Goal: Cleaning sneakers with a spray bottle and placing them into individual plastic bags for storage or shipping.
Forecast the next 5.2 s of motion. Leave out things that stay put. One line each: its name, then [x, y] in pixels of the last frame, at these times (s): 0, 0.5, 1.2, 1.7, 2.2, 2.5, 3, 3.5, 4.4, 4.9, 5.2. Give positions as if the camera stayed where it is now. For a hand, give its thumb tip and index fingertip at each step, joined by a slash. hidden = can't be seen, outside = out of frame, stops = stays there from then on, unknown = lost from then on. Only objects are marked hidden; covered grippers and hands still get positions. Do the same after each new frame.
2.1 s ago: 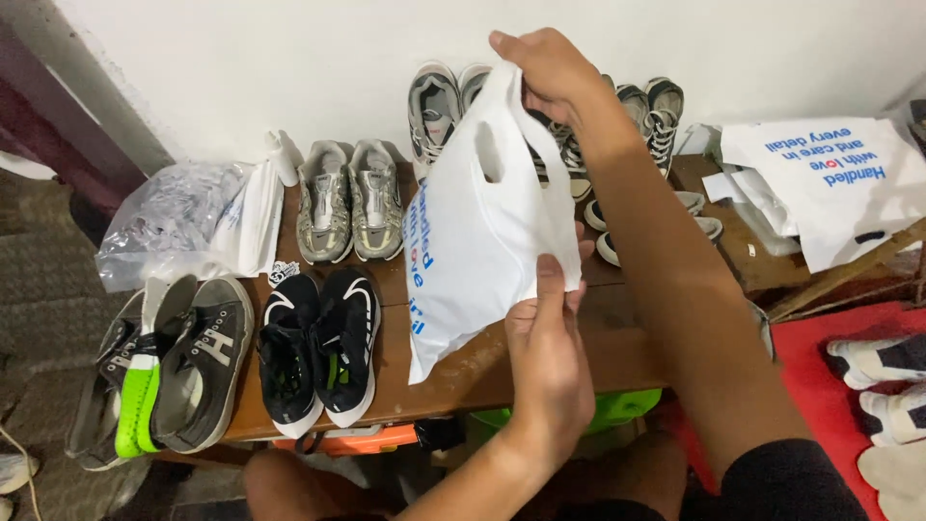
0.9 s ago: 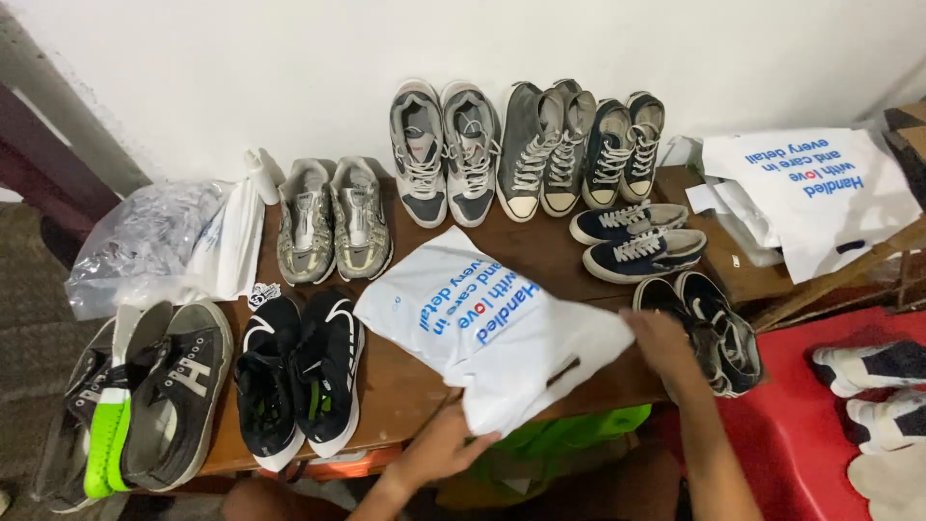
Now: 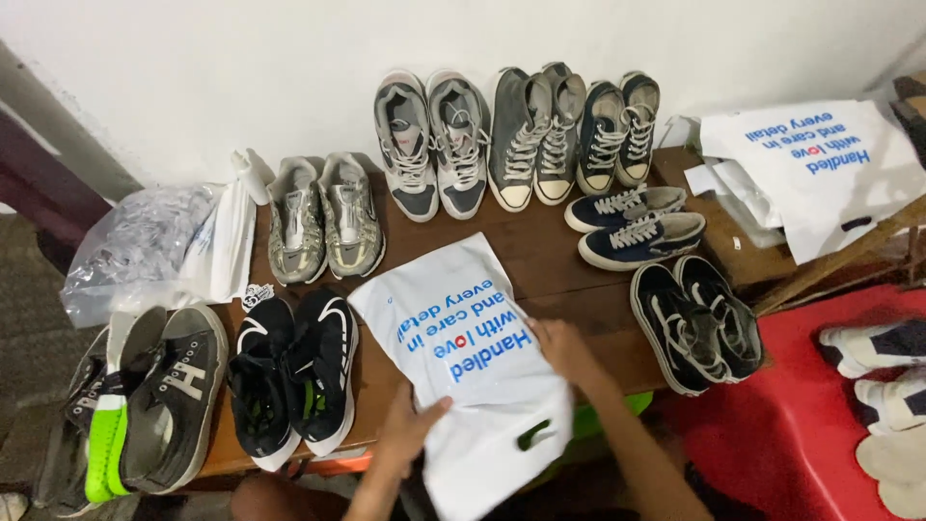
white printed plastic bag, filled: [463, 359] [494, 345] [491, 335] [478, 339] [476, 342] [477, 339] [480, 340] [481, 340] [478, 340] [469, 336] [473, 332]
left hand: [451, 398]/[425, 375] [434, 361]/[435, 357] [453, 352]/[419, 340] [404, 283]/[379, 285] [393, 251]/[394, 260] [405, 251]/[397, 247] [406, 249]/[399, 250] [401, 243]/[398, 243] [395, 244]/[386, 255] [414, 252]/[403, 275] [418, 257]/[411, 263]
right hand: [529, 323]/[527, 350] [531, 290]/[548, 262] [524, 362]/[492, 320] [561, 258]/[570, 246] [532, 231]/[541, 236] [530, 207]/[554, 202] [399, 259]/[397, 223] [407, 251]/[405, 230] [536, 233]/[548, 231] [507, 247]/[502, 253] [505, 244]/[501, 260]

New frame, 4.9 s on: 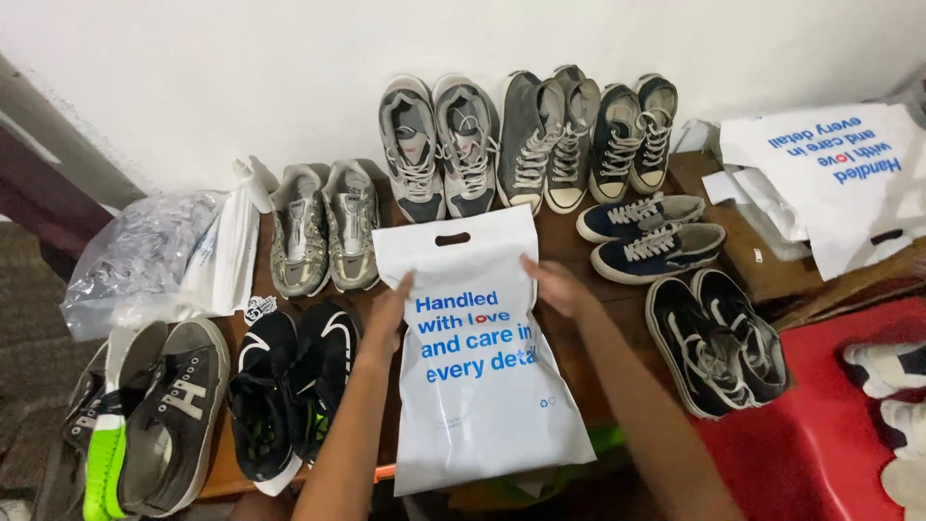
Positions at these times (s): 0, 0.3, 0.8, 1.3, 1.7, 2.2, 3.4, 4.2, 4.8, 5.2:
white printed plastic bag, filled: [477, 352] [481, 348] [488, 349] [491, 350] [491, 350] [490, 345] [495, 341] [491, 342] [493, 346] [482, 352]
left hand: [420, 267]/[410, 289] [424, 270]/[417, 275] [409, 265]/[409, 269] [406, 284]/[411, 300] [409, 290]/[418, 312] [409, 320]/[415, 338] [413, 325]/[422, 360] [421, 364]/[421, 380] [411, 390]/[401, 396] [418, 383]/[418, 362]
right hand: [516, 259]/[511, 263] [515, 257]/[510, 272] [535, 259]/[529, 265] [550, 258]/[545, 278] [553, 254]/[552, 278] [548, 289]/[550, 311] [558, 306]/[557, 333] [565, 326]/[564, 352] [575, 347]/[578, 356] [438, 256]/[438, 244]

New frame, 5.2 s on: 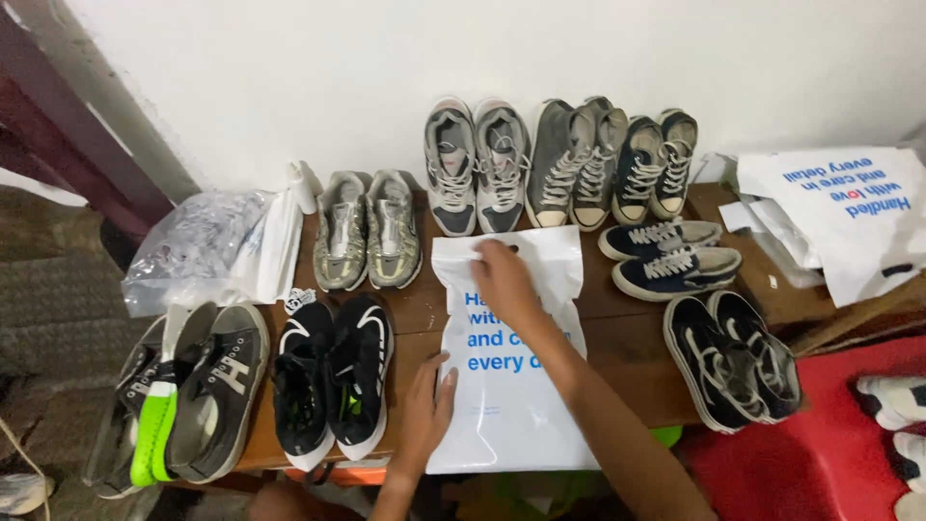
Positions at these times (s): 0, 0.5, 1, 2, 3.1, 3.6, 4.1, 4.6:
white printed plastic bag, filled: [511, 352] [513, 331] [503, 326] [491, 368] [465, 360] [467, 361] [429, 240] [340, 189]
silver Nike sneaker: [342, 232] [342, 232] [341, 234] [548, 254] [590, 334] stops
silver Nike sneaker: [394, 230] [394, 230] [394, 222] [613, 230] [653, 339] stops
left hand: [451, 376]/[449, 358] [443, 377]/[447, 365] [446, 386]/[445, 354] [419, 352]/[422, 360] [402, 276]/[372, 280] [420, 274]/[403, 280] [335, 149]/[350, 154] [246, 101]/[258, 117]
right hand: [475, 260]/[474, 249] [336, 225]/[386, 205] [365, 228]/[374, 212] [590, 242]/[602, 223] [502, 274]/[534, 260] [505, 261]/[525, 253] [488, 123]/[489, 117] [389, 93]/[395, 81]

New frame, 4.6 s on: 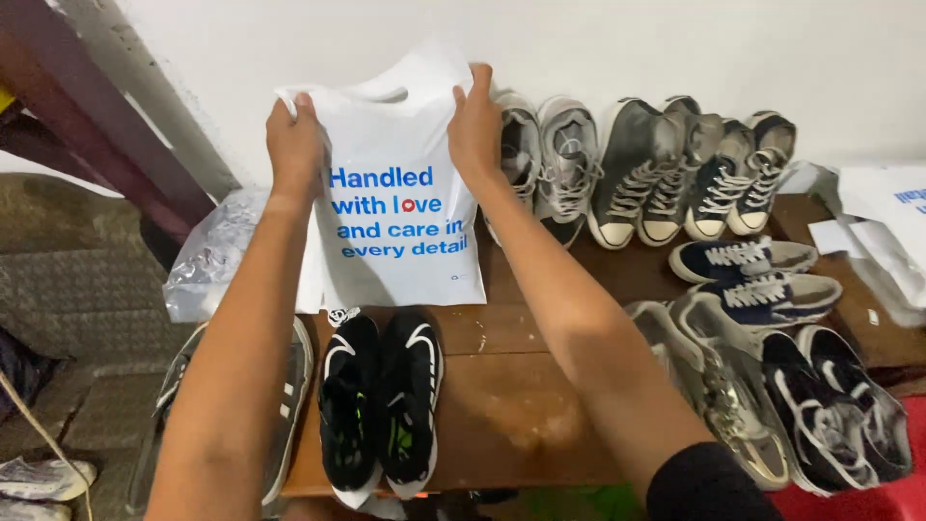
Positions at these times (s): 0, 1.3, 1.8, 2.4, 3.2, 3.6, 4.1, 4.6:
white printed plastic bag, filled: [395, 195] [415, 250] [421, 265] [415, 240] stops
silver Nike sneaker: [663, 347] [663, 347] [663, 347] [663, 347] [663, 347] [663, 347] [663, 347] [640, 390]
silver Nike sneaker: [731, 384] [731, 384] [731, 384] [731, 384] [731, 384] [731, 384] [731, 384] [711, 377]
black Nike running shoe: [411, 402] [411, 402] [411, 402] [411, 402] [411, 402] [409, 427] [412, 404] [416, 420]
left hand: [299, 97]/[311, 115] [345, 155]/[335, 155] [421, 258]/[418, 208] [416, 320]/[444, 264] [408, 310]/[423, 250] [384, 365]/[381, 305] [322, 439]/[336, 381] [339, 432]/[315, 372]
right hand: [457, 90]/[465, 76] [399, 163]/[406, 176] [410, 184]/[412, 188] [455, 315]/[441, 269] [447, 317]/[455, 275] [415, 446]/[434, 359] [393, 483]/[406, 419] [664, 330]/[692, 305]

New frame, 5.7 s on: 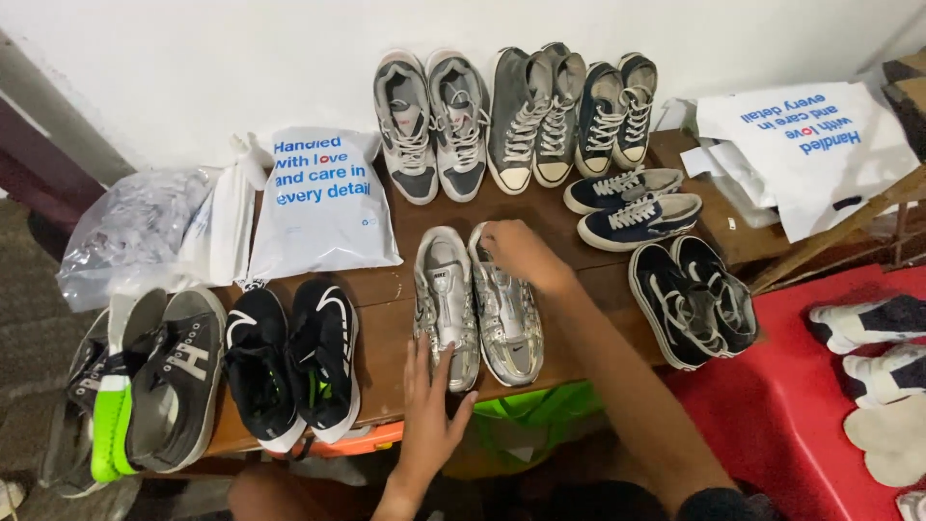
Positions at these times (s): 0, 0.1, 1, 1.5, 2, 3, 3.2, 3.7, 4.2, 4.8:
bundled grey shoelace: hidden hidden hidden hidden hidden [502, 270] [502, 270] [503, 267] [503, 264] [584, 299]
left hand: [474, 391]/[451, 343] [498, 389]/[485, 349] [517, 392]/[527, 340] [513, 316]/[506, 279] [527, 285]/[503, 275] [521, 339]/[533, 304] [517, 350]/[533, 313] [518, 347]/[531, 331] [520, 351]/[532, 309] [525, 347]/[534, 311]
right hand: [488, 238]/[501, 253] [509, 246]/[505, 257] [491, 277]/[489, 261] [518, 280]/[503, 261] [544, 274]/[521, 240] [528, 274]/[520, 265] [535, 274]/[522, 265] [498, 282]/[498, 261] [509, 259]/[501, 257] [575, 297]/[582, 284]

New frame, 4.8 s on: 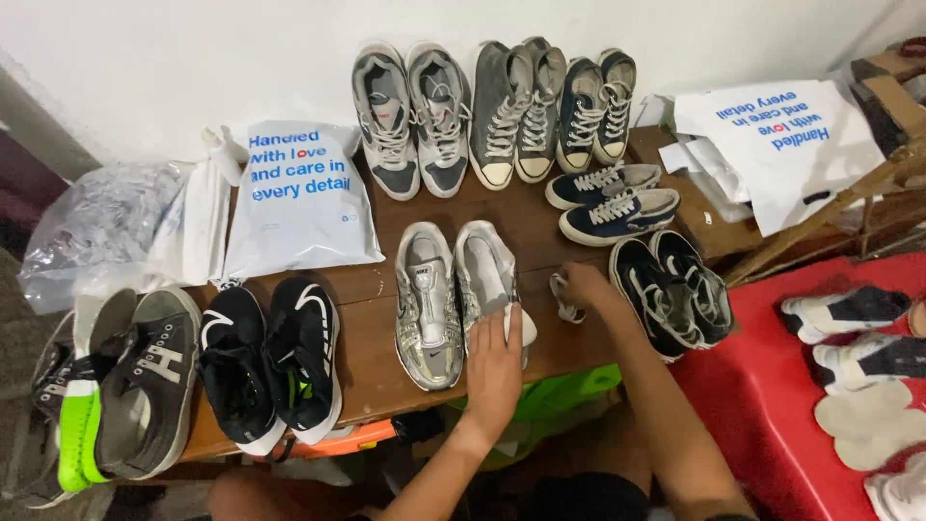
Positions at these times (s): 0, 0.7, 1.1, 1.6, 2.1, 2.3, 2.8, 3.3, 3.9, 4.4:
silver Nike sneaker: [427, 305] [427, 305] [427, 305] [427, 305] [427, 305] [420, 299] [450, 199] [472, 213] stops
silver Nike sneaker: [491, 295] [490, 303] [491, 301] [492, 304] [489, 308] [489, 308] [489, 308] [489, 308] [469, 309] [436, 313]
left hand: [507, 345]/[516, 309] [506, 299]/[494, 273] [510, 284]/[503, 264] [501, 257]/[496, 239] [461, 371]/[421, 337] [452, 373]/[408, 339] [456, 376]/[418, 338] [460, 379]/[425, 340] [474, 304]/[437, 275] [432, 309]/[398, 284]
right hand: [557, 295]/[564, 282] [516, 274]/[513, 270] [529, 280]/[519, 245] [517, 275]/[509, 243] [427, 239]/[411, 214] [426, 224]/[418, 231] [516, 148]/[515, 154] [529, 185]/[540, 192] [479, 291]/[487, 269] [440, 297]/[454, 269]

